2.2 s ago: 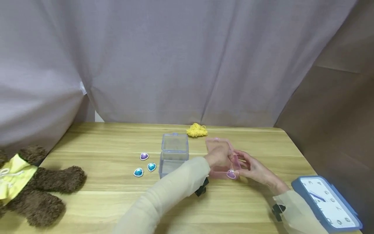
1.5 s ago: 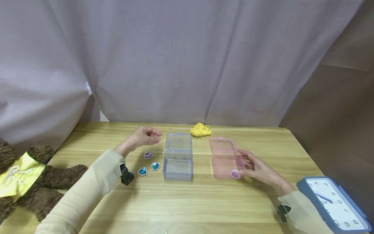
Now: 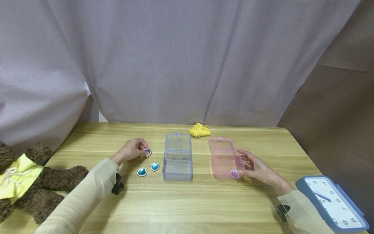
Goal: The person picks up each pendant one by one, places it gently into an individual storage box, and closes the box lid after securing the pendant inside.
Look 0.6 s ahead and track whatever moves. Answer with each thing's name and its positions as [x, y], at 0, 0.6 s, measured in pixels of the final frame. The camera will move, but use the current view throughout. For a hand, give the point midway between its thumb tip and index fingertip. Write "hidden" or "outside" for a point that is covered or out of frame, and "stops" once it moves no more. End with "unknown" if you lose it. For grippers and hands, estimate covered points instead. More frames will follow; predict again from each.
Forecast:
purple heart pendant: [147, 152] [165, 132]
left hand: [155, 151] [171, 131]

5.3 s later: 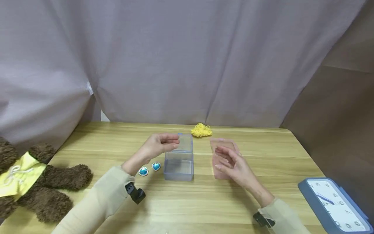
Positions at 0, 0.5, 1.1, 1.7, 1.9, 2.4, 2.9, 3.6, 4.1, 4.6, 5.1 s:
blue heart pendant: [143, 172] [143, 172] [143, 170] [144, 171] [145, 164] [178, 157] [186, 166] [187, 174] stops
left hand: [185, 142] [154, 158] [152, 169] [151, 170] [153, 163] [183, 156] [191, 164] [191, 171] [191, 172] [190, 171] [173, 154]
right hand: [223, 156] [196, 162] stops

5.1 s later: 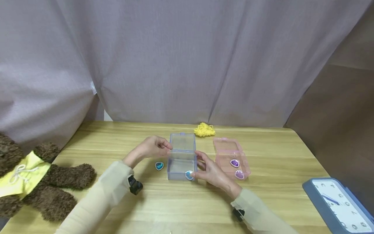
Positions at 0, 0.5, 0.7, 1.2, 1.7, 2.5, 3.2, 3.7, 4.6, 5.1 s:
blue heart pendant: [159, 166] [159, 166] [159, 166] [161, 163] [161, 147] [183, 155] [188, 160] [190, 163] [190, 164] [187, 161]
left hand: [177, 153] [165, 163] [165, 165] [168, 163] [168, 147] [190, 154] [194, 160] [195, 162] [194, 161] [186, 144]

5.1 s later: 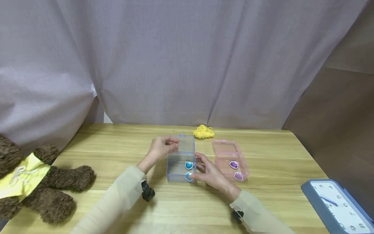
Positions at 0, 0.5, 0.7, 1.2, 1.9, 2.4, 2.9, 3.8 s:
left hand: [185, 145] [175, 139] [175, 137] [173, 151] [171, 157] [172, 159] [172, 160] [191, 143]
right hand: [198, 164] [198, 164] [198, 163] [200, 157] [197, 157] [197, 158] [197, 158] [239, 147]

